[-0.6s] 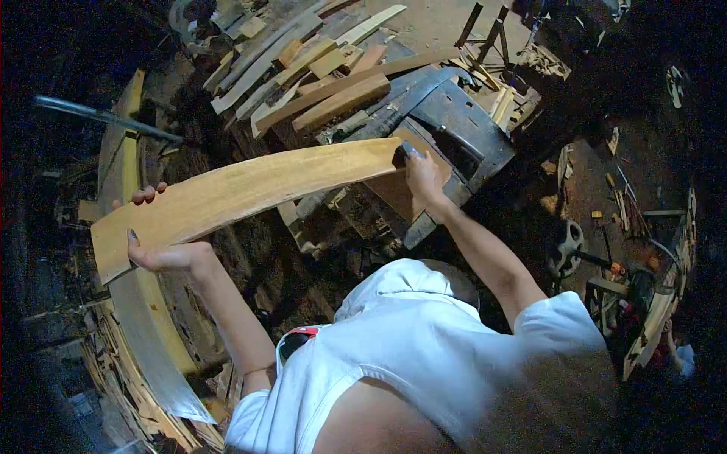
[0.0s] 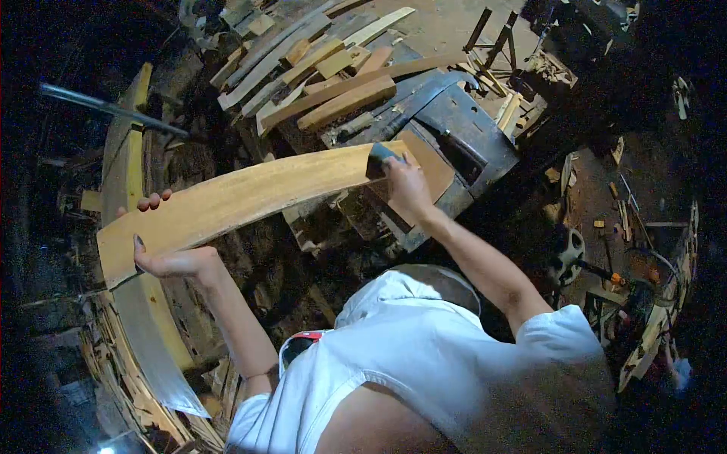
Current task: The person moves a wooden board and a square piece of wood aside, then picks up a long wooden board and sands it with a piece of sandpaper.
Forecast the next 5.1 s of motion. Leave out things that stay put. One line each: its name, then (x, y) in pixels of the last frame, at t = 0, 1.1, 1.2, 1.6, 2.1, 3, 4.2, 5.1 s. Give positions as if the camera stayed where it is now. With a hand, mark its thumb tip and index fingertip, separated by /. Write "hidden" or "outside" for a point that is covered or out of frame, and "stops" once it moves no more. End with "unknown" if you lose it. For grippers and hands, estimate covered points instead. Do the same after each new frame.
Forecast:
long light wooden board: (250, 195) (256, 201) (254, 199) (254, 192) (261, 192) stops
dark gray piece of sandpaper: (382, 159) (366, 150) (376, 142) (376, 135) (381, 135) (372, 148) (395, 156) (406, 163)
left hand: (137, 239)/(128, 203) (138, 250)/(127, 216) (138, 247)/(126, 212) (132, 235)/(120, 197) (137, 243)/(122, 206) (139, 255)/(124, 217) (139, 252)/(129, 217) (142, 243)/(135, 212)
right hand: (387, 175)/(389, 169) (378, 168)/(371, 164) (381, 159)/(376, 155) (382, 155)/(376, 137) (384, 149)/(378, 140) (381, 166)/(372, 152) (400, 169)/(398, 162) (416, 183)/(409, 173)

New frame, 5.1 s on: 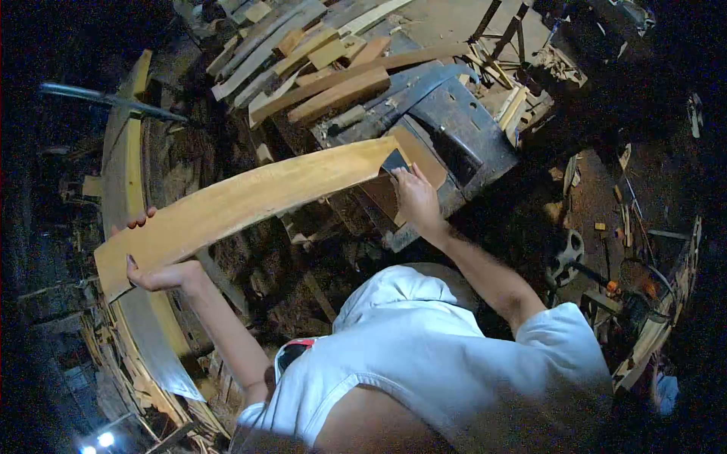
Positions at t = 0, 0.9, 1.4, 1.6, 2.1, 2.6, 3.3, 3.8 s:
long light wooden board: (244, 199) (243, 213) (241, 215) (243, 212) (241, 216) (247, 216) (256, 252) (269, 260)
dark gray piece of sandpaper: (394, 163) (399, 140) (382, 143) (383, 135) (388, 131) (390, 148) (476, 191) (455, 175)
left hand: (129, 254)/(122, 223) (143, 275)/(129, 246) (146, 276)/(134, 249) (147, 270)/(137, 242) (145, 280)/(135, 250) (148, 279)/(136, 250) (122, 343)/(118, 303) (123, 342)/(119, 314)
right hand: (403, 185)/(396, 174) (405, 154)/(403, 149) (389, 154)/(384, 145) (392, 147)/(389, 138) (392, 145)/(391, 140) (401, 164)/(399, 158) (479, 200)/(487, 190) (457, 190)/(454, 184)

